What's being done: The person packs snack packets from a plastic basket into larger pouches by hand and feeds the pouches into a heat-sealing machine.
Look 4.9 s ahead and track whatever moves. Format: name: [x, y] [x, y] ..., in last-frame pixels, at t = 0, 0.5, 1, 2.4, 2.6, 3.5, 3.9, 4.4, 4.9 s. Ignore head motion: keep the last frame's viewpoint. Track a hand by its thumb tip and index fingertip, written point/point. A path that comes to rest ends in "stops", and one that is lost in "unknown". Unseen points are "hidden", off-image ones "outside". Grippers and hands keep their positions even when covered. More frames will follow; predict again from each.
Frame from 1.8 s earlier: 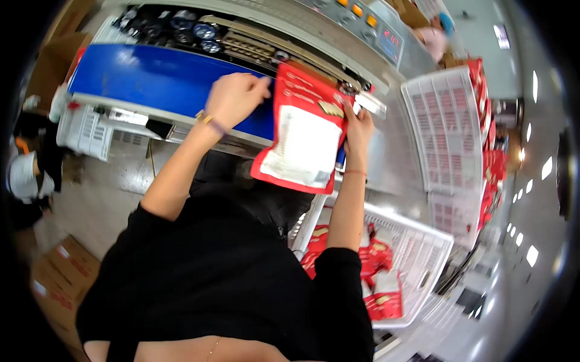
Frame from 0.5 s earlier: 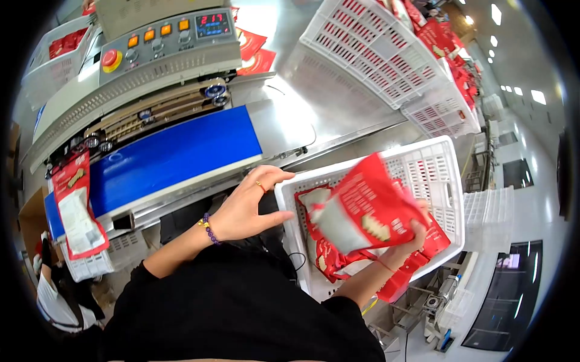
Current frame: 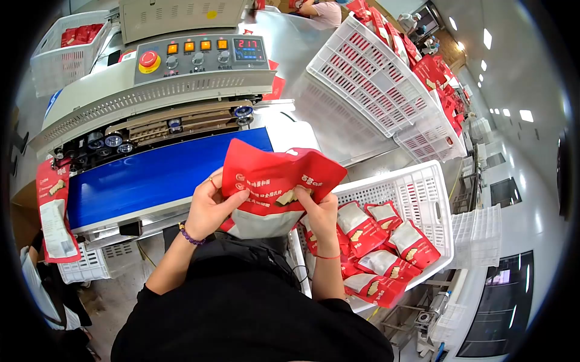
red snack pouch: [272, 190] [292, 161] [264, 155] [153, 183] [153, 183] [153, 183] hidden hidden hidden
red snack pouch: [374, 289] [374, 289] [374, 289] [336, 239] [340, 226] [296, 144] [242, 152] [95, 179] [95, 179]
red snack pouch: [414, 244] [414, 244] [414, 244] [414, 244] [414, 244] [414, 244] [414, 244] [414, 244] [411, 232]
left hand: [243, 187]/[247, 174] [271, 136]/[270, 147] [237, 122]/[238, 128] [321, 240]/[344, 199] [309, 229]/[320, 219] [266, 121]/[268, 125] [224, 121]/[225, 131] [278, 177]/[275, 190] [306, 192]/[300, 200]
right hand: [299, 189]/[298, 182] [331, 139]/[327, 139] [300, 119]/[310, 124] [352, 264]/[352, 262] [364, 233]/[353, 229] [324, 124]/[330, 127] [289, 119]/[297, 125] [333, 156]/[335, 154] [427, 234]/[428, 236]

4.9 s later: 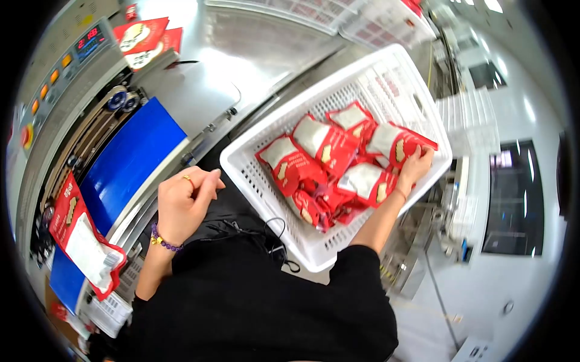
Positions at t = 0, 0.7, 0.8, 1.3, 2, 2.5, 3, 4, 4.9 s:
red snack pouch: [399, 147] [168, 192] [169, 183] [172, 148] [170, 117] [104, 187] [104, 218] stops
red snack pouch: [367, 183] [367, 183] [367, 183] [367, 183] [367, 183] [367, 183] [370, 187] [126, 228] [121, 162]
left hand: [215, 171]/[216, 183] [153, 190]/[146, 177] [151, 191]/[140, 183] [139, 145]/[145, 155] [131, 103]/[140, 107] [76, 183]/[88, 190] [199, 186]/[199, 198] [151, 186]/[156, 171] [111, 126]/[123, 136]
right hand: [420, 145]/[421, 146] [196, 190]/[232, 77] [221, 191]/[213, 112] [234, 111]/[229, 104] [195, 54]/[206, 47] [136, 96]/[149, 82] [394, 183]/[411, 190] [232, 156]/[232, 132] [169, 66]/[186, 64]

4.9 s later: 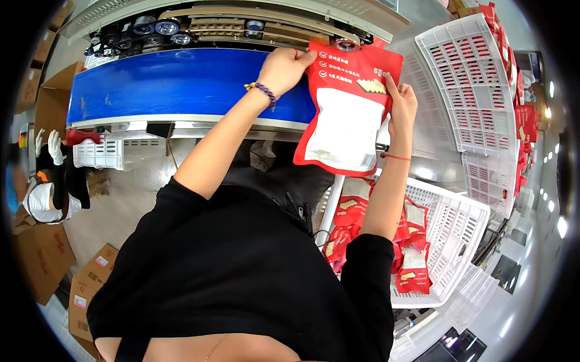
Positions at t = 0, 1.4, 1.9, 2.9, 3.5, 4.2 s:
red snack pouch: [347, 109] [172, 95] [172, 95] [172, 95] hidden hidden
red snack pouch: [413, 267] [436, 264] [377, 177] [361, 116] [278, 103] [261, 109]
left hand: [314, 51]/[306, 67] [371, 201]/[371, 193] [367, 151]/[368, 147] [336, 57]/[333, 67] [235, 60]/[231, 78] [361, 204]/[350, 202]
right hand: [390, 74]/[400, 88] [433, 280]/[433, 278] [422, 186]/[426, 174] [401, 96]/[411, 102] [337, 64]/[355, 76] [377, 232]/[379, 238]

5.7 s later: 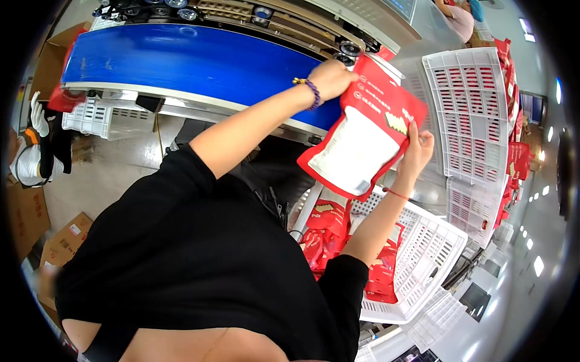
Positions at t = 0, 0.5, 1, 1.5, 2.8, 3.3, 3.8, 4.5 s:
red snack pouch: [364, 131] [319, 114] [319, 114] [319, 114] [319, 114] hidden hidden hidden
red snack pouch: [328, 213] [328, 213] [333, 209] [367, 305] [364, 126] [323, 136] stops
red snack pouch: hidden hidden [318, 253] [318, 253] [318, 253] [323, 250] [401, 278] [434, 178]
left hand: [356, 75]/[349, 80] [274, 39]/[263, 50] [339, 194]/[332, 197] [342, 257]/[362, 243] [340, 51]/[330, 63] [338, 185]/[336, 191] [391, 237]/[395, 233] [415, 115]/[410, 121]
right hand: [414, 122]/[420, 131] [395, 96]/[387, 99] [341, 220]/[344, 225] [370, 270]/[373, 272] [401, 90]/[403, 106] [318, 242]/[326, 251] [407, 262]/[403, 244] [443, 159]/[446, 159]

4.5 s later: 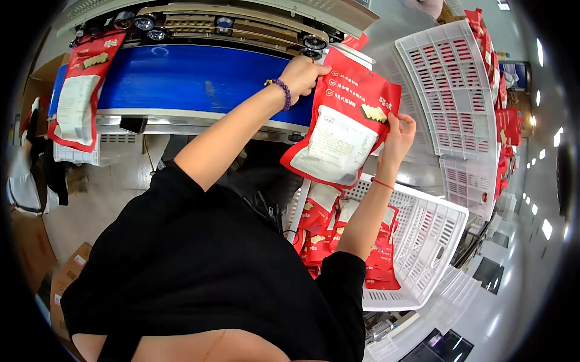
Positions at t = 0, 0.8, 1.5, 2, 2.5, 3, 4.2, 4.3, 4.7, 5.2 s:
red snack pouch: [344, 122] [184, 87] [184, 87] [184, 87] [184, 87] [184, 87] hidden hidden hidden hidden
red snack pouch: [319, 206] [319, 206] [340, 230] [371, 150] [370, 126] [234, 101] stops
red snack pouch: [386, 220] [386, 220] [386, 220] [386, 220] [386, 220] [386, 220] [363, 157] [363, 147] [371, 142] [339, 124]
left hand: [330, 65]/[326, 73] [254, 116]/[251, 134] [361, 225]/[372, 206] [369, 123]/[368, 126] [349, 76]/[344, 79] [311, 77]/[306, 83] [375, 139]/[374, 140] [374, 122]/[365, 118] [372, 99]/[369, 103] [325, 73]/[317, 82]
right hand: [392, 111]/[397, 111] [328, 220]/[326, 234] [397, 224]/[389, 217] [410, 163]/[410, 156] [398, 100]/[403, 107] [410, 211]/[402, 206] [400, 170]/[402, 162] [402, 158]/[402, 152] [414, 132]/[412, 131] [380, 93]/[384, 97]

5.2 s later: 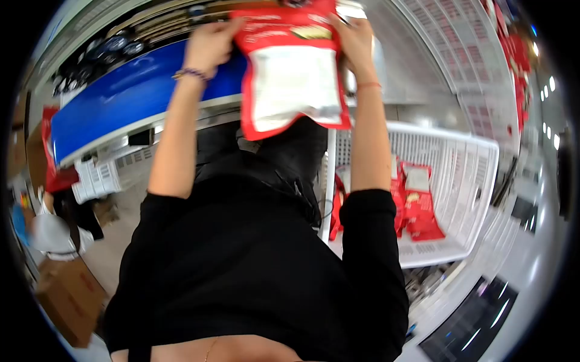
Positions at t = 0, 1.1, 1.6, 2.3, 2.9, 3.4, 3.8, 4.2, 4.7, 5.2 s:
red snack pouch: [293, 71] [108, 103] [108, 103] [108, 103] hidden hidden hidden hidden hidden hidden
red snack pouch: hidden [391, 171] [361, 80] [365, 69] [246, 70] [246, 70] [246, 70] [246, 70] [246, 70] hidden
red snack pouch: hidden hidden [373, 171] [373, 171] [379, 181] [401, 173] [432, 138] [419, 92] [402, 79] [399, 90]
left hand: [239, 18]/[239, 33] [372, 154]/[385, 105] [338, 46]/[327, 53] [334, 28]/[329, 37] [398, 111]/[391, 117] [392, 130]/[396, 126] [425, 134]/[426, 129] [402, 75]/[393, 77] [378, 45]/[375, 50] [400, 82]/[396, 88]
right hand: [330, 13]/[342, 19] [434, 199]/[440, 194] [402, 75]/[392, 73] [389, 39]/[395, 44] [393, 199]/[394, 202] [404, 170]/[409, 173] [468, 167]/[459, 140] [435, 93]/[434, 91] [418, 57]/[423, 61] [408, 148]/[404, 149]

